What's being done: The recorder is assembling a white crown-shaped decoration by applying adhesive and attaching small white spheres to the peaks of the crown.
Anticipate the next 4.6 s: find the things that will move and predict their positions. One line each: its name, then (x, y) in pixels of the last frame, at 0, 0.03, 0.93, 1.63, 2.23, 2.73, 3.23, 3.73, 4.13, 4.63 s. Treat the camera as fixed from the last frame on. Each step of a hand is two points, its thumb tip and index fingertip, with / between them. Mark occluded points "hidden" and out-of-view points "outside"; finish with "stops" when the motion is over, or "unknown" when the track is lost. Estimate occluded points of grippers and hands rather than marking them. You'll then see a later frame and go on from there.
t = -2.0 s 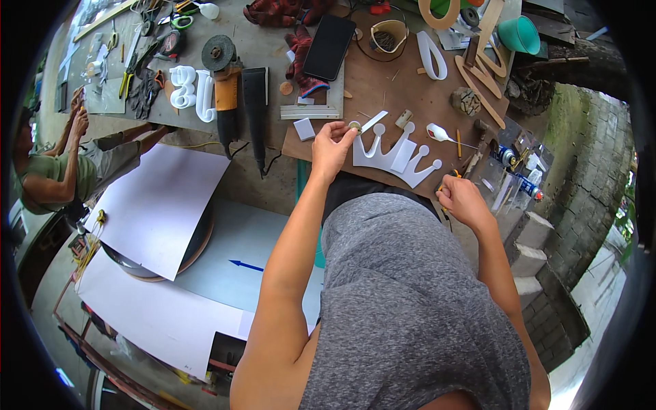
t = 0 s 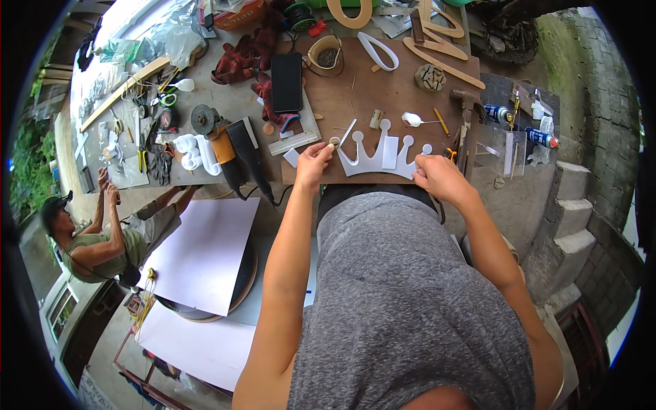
right hand: (417, 176)/(427, 173) (417, 175)/(428, 173) (433, 179)/(444, 175) (430, 184)/(442, 181) stops

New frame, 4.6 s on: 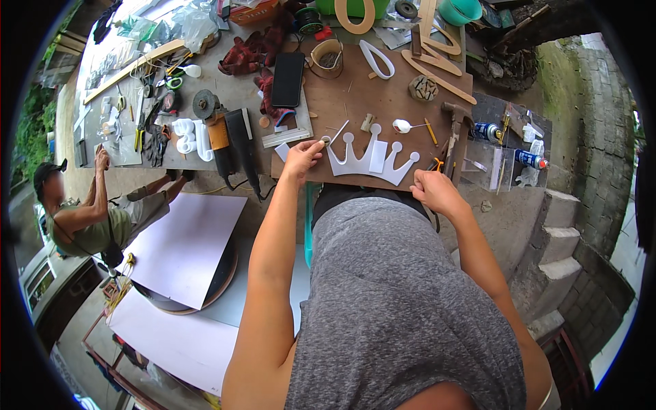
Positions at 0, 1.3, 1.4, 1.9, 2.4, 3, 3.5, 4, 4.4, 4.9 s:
thin black wire: (326, 78) (332, 78) (332, 79) (320, 81) (318, 104) (319, 75) (305, 73) (305, 71) (301, 70) (299, 73)
left hand: (322, 142)/(319, 143) (287, 140)/(288, 141) (286, 138)/(287, 138) (318, 98)/(312, 83) (306, 82)/(304, 72) (336, 130)/(341, 121) (283, 79)/(281, 68) (265, 64)/(265, 60) (265, 68)/(273, 62) (301, 53)/(298, 49)
right hand: (413, 190)/(425, 188) (352, 66)/(359, 60) (348, 70)/(353, 69) (345, 74)/(347, 72) (346, 83)/(345, 80) (321, 85)/(323, 78) (325, 100)/(323, 95) (333, 97)/(330, 90) (322, 100)/(322, 92) (312, 126)/(307, 121)

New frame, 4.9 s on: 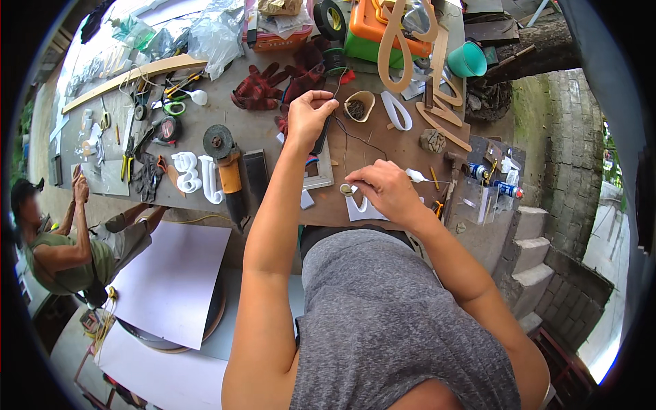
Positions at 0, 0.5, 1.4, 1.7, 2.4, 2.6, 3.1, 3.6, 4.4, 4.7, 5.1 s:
thin black wire: (343, 128) (336, 84) (337, 130) (339, 138) (339, 137) (339, 139) (341, 144) stops
left hand: (335, 101)/(329, 94) (321, 86)/(322, 76) (349, 185)/(355, 174) (339, 188)/(341, 183) (342, 195)/(351, 176) (344, 202)/(351, 179) (346, 199)/(347, 179) (343, 198)/(347, 183) (344, 181)/(352, 178) stops
right hand: (357, 185)/(352, 180) (380, 160)/(380, 148) (362, 185)/(361, 181) (349, 187)/(348, 183) (354, 186)/(355, 185) (354, 186)/(355, 184) (354, 187)/(354, 186) (356, 194)/(357, 190) stops

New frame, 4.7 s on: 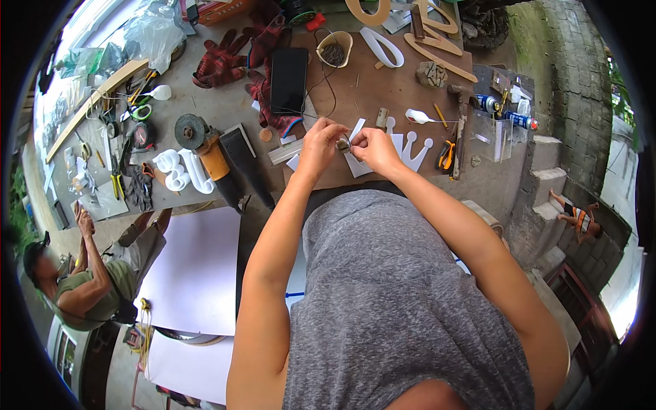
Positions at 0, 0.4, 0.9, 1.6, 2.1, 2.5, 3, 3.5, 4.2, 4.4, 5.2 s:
thin black wire: (328, 100) (327, 101) (328, 102) (328, 103) (329, 96) (330, 93) (330, 94) (332, 94) (342, 94) stops
left hand: (336, 134)/(345, 129) (338, 138)/(342, 131) (342, 145)/(343, 137) (337, 149)/(335, 144) (344, 155)/(343, 156) (343, 152)/(345, 152) (343, 152)/(344, 151) (337, 153)/(335, 153) (346, 157)/(342, 157) stops
right hand: (352, 151)/(354, 146) (351, 150)/(354, 148) (352, 150)/(354, 147) (349, 148)/(352, 147) (349, 147)/(352, 144) (348, 145)/(351, 143) (348, 145)/(350, 143) (355, 145)/(353, 142) (368, 127)/(371, 127) (360, 140)/(361, 146) (352, 136)/(355, 138)

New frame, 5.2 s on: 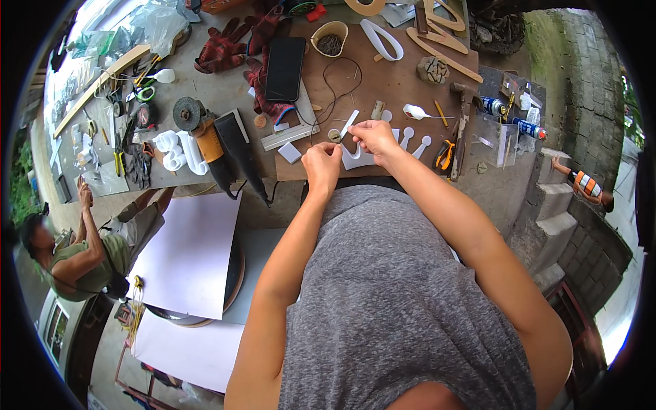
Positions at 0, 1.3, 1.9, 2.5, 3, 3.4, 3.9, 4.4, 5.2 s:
short metal tube: (334, 135) (334, 135) (334, 135) (334, 135) (334, 135) (334, 136) (331, 137) (339, 99) (348, 106)
left hand: (338, 146)/(335, 147) (339, 144)/(334, 145) (314, 131)/(313, 133) (319, 135)/(318, 133) (332, 138)/(330, 131) (328, 148)/(331, 129) (328, 145)/(333, 131) (336, 111)/(340, 96) (343, 144)/(333, 138)
right hand: (348, 129)/(350, 130) (353, 121)/(357, 124) (363, 135)/(366, 138) (365, 127)/(367, 123) (364, 127)/(368, 120) (370, 128)/(373, 123) (376, 142)/(378, 137) (382, 144)/(383, 141) (363, 120)/(368, 112)

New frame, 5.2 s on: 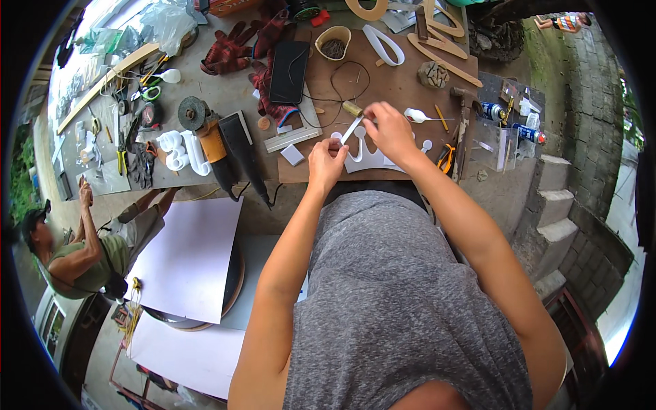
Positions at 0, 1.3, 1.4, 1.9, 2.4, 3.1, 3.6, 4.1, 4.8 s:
short metal tube: (352, 109) hidden hidden (378, 101) stops
black hair straightener: (241, 152) (241, 152) (241, 152) (241, 152) (241, 152) (241, 152) (241, 152) (243, 152) (263, 186)
left hand: (345, 147)/(336, 142) (339, 148)/(333, 141) (340, 149)/(333, 142) (341, 147)/(334, 139) (320, 165)/(317, 164) (326, 207)/(323, 204) (334, 208)/(329, 205) (265, 183)/(240, 187) (261, 216)/(246, 215)
right hand: (365, 123)/(371, 116) (368, 110)/(368, 99) (376, 118)/(376, 108) (403, 165)/(403, 157) (432, 188)/(431, 182) (467, 173)/(465, 169) (457, 184)/(455, 179) (451, 189)/(449, 182) (447, 196)/(445, 191)

